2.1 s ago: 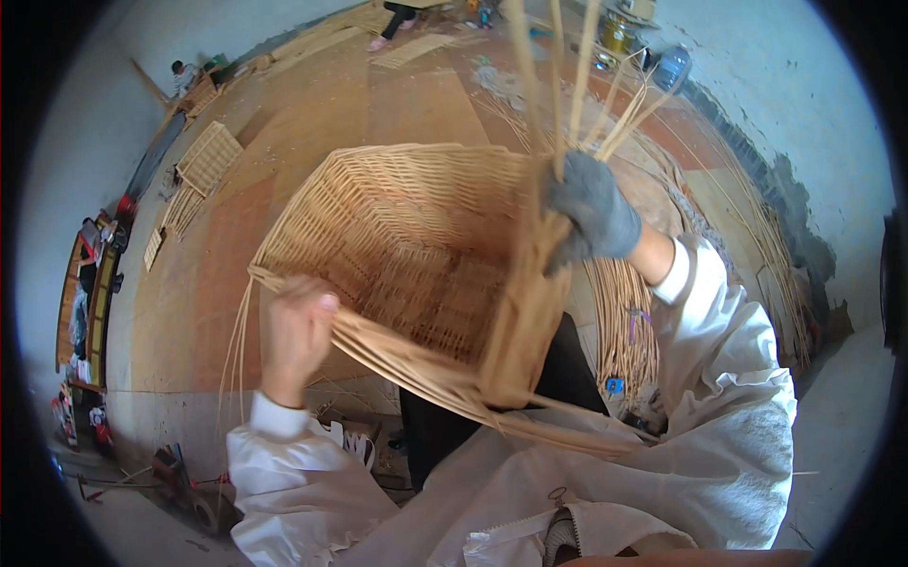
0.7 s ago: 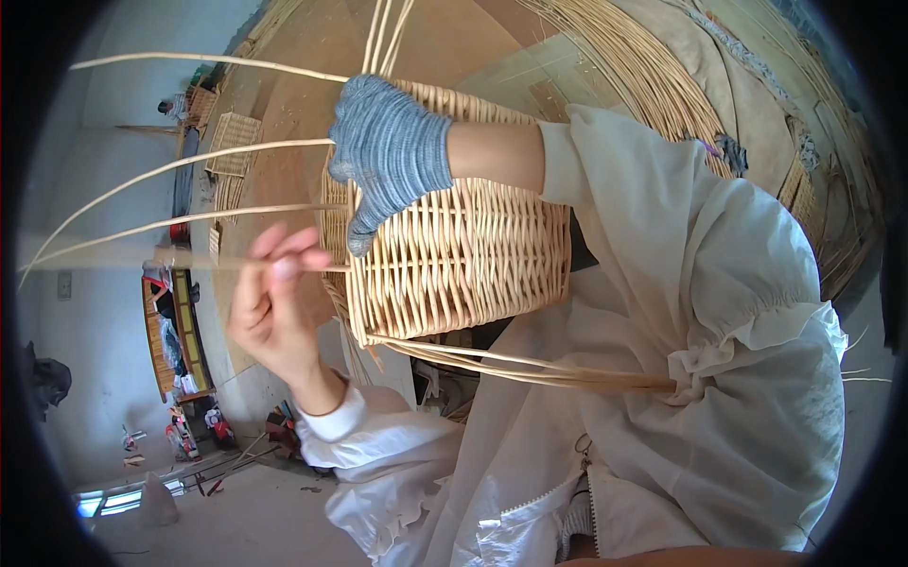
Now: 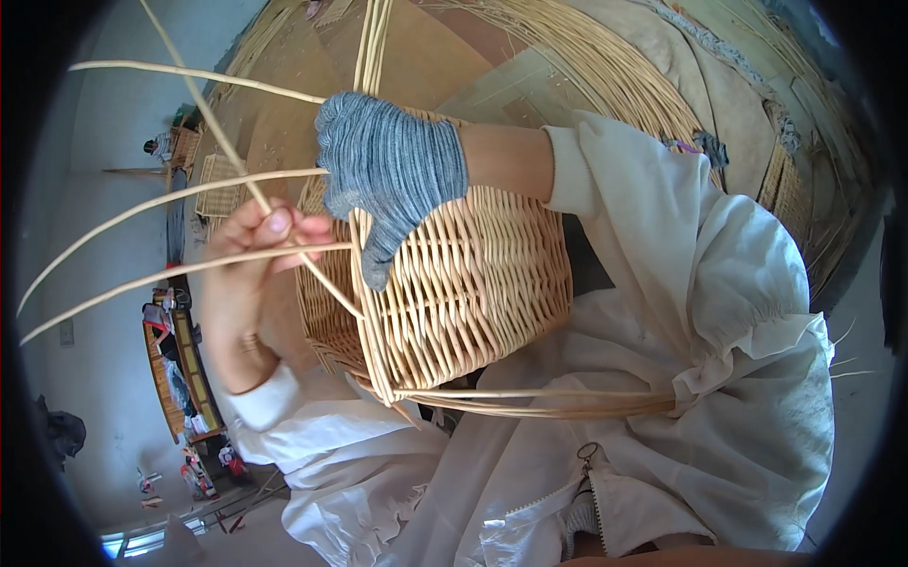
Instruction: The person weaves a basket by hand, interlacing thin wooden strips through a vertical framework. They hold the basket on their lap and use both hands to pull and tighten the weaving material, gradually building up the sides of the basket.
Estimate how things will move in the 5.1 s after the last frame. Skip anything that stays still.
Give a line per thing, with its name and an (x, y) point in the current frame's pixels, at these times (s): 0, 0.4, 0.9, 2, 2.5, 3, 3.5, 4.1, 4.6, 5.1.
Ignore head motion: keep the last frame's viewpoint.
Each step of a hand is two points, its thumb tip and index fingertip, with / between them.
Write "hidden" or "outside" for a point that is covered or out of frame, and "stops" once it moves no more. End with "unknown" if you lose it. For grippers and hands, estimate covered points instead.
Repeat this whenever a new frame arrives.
woven wicker basket: (437, 269) (411, 236) (365, 221) (382, 224) (362, 228) (380, 229) (397, 225) (423, 223) (424, 231) (395, 210)
left hand: (288, 212)/(302, 210) (273, 225)/(302, 239) (354, 201)/(363, 185) (338, 176)/(357, 174) (345, 174)/(357, 167) (362, 182)/(366, 174) (350, 266)/(348, 231) (301, 207)/(304, 186) (304, 181)/(311, 176) (358, 149)/(368, 146)
right hand: (392, 280)/(363, 200) (214, 154)/(218, 139) (346, 36)/(346, 28) (418, 132)/(389, 123) (337, 91)/(351, 74) (318, 158)/(260, 142) (388, 175)/(345, 137) (371, 190)/(359, 136) (387, 190)/(363, 135) (371, 83)/(368, 73)

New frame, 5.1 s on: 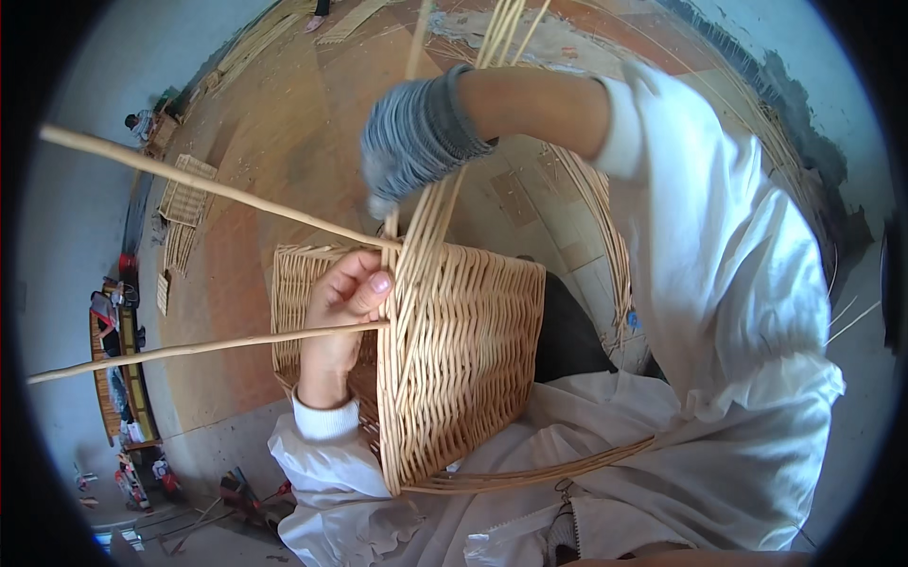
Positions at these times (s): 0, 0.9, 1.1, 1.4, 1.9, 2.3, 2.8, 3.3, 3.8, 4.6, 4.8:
woven wicker basket: (418, 347) (403, 345) (400, 349) (403, 348) (396, 339) (425, 258) (526, 189) (467, 254) (468, 203) (324, 385) (360, 285)
left hand: (387, 277)/(390, 263) (390, 264)/(397, 246) (374, 242)/(394, 240) (370, 238)/(394, 235) (411, 274)/(397, 251) (365, 321)/(360, 290) (315, 437)/(311, 424) (407, 409)/(408, 347) (299, 226)/(326, 207) (292, 529)/(329, 473) (242, 399)/(258, 353)
right hand: (406, 193)/(402, 176) (471, 257)/(437, 249) (506, 280)/(479, 260) (471, 223)/(447, 207) (394, 247)/(344, 202) (476, 186)/(477, 133) (492, 187)/(532, 162) (610, 272)/(660, 202) (448, 117)/(449, 52) (566, 362)/(634, 317) (526, 349)/(571, 294)

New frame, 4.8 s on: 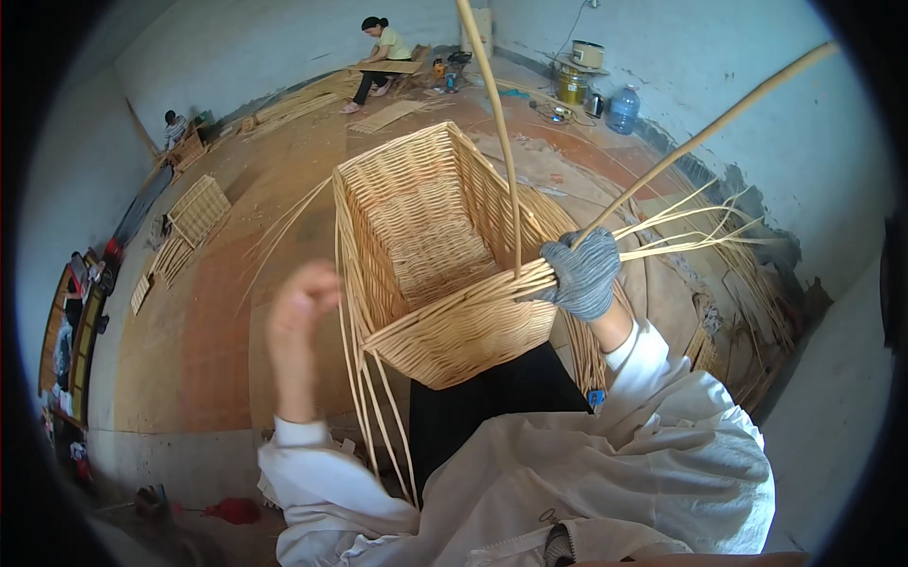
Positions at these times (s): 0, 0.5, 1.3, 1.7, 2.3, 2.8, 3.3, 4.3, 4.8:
woven wicker basket: (443, 258) (457, 280) (460, 271) (467, 261) (485, 268) (490, 289) (489, 272) (439, 252) (433, 245)
left hand: (334, 306)/(348, 289) (367, 245)/(353, 238) (515, 284)/(516, 268) (494, 276)/(497, 259) (485, 246)/(481, 241) (473, 236)/(470, 231) (479, 240)/(474, 234) (508, 237)/(498, 235) (512, 255)/(504, 250)
right hand: (539, 305)/(563, 267) (524, 296)/(547, 261) (534, 250)/(526, 248) (526, 254)/(515, 254) (502, 248)/(493, 242) (516, 255)/(509, 237) (533, 237)/(524, 240) (551, 250)/(535, 250) (502, 232)/(496, 223)

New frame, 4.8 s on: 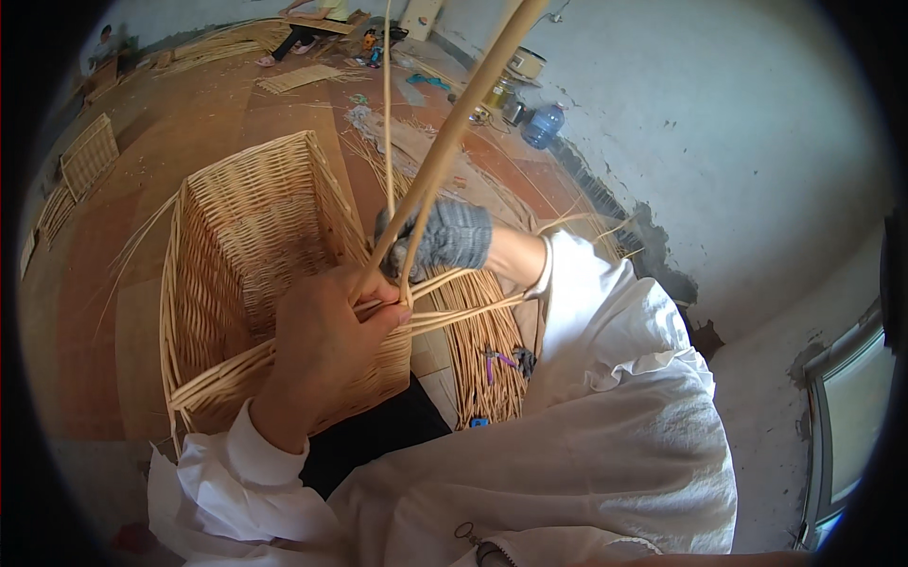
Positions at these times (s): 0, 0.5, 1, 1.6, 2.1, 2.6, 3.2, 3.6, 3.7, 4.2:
woven wicker basket: (277, 276) (280, 292) (285, 308) (290, 323) (312, 372) (309, 368) (349, 321) (326, 343) (327, 347) (353, 334)
left hand: (396, 312)/(384, 300) (412, 333)/(384, 324) (435, 370)/(420, 332) (281, 367)/(290, 310) (261, 479)/(236, 469) (279, 459)/(273, 446) (390, 320)/(366, 338) (322, 456)/(318, 442) (328, 457)/(324, 448) (343, 344)/(348, 327)
right hand: (386, 269)/(379, 252) (392, 305)/(376, 287) (366, 284)/(353, 226) (364, 336)/(366, 273) (401, 446)/(404, 395) (356, 431)/(349, 396) (366, 424)/(366, 395) (376, 448)/(364, 425) (384, 452)/(373, 431) (388, 442)/(373, 427)

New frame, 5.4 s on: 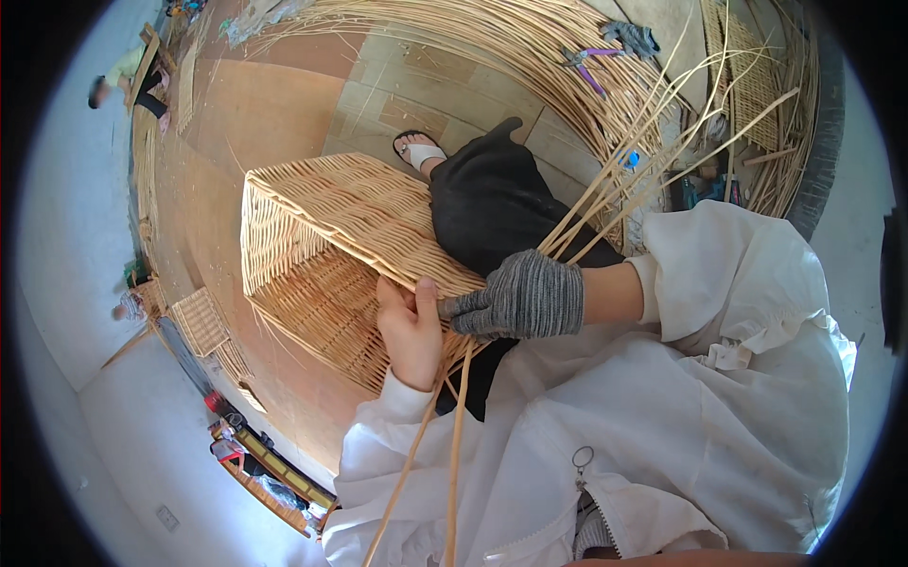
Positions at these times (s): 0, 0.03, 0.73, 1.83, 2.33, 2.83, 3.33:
woven wicker basket: (355, 262) (354, 263) (355, 275) (360, 265) (360, 269) (357, 261) (363, 279)
left hand: (431, 280)/(414, 267) (430, 280)/(413, 268) (391, 349)/(397, 326) (394, 293)/(404, 289) (408, 310)/(422, 303) (413, 304)/(417, 293) (433, 373)/(420, 353)
right hand: (488, 328)/(458, 324) (490, 328)/(458, 324) (480, 331)/(464, 324) (487, 324)/(447, 333) (480, 316)/(435, 298) (479, 318)/(429, 297) (473, 338)/(440, 307)

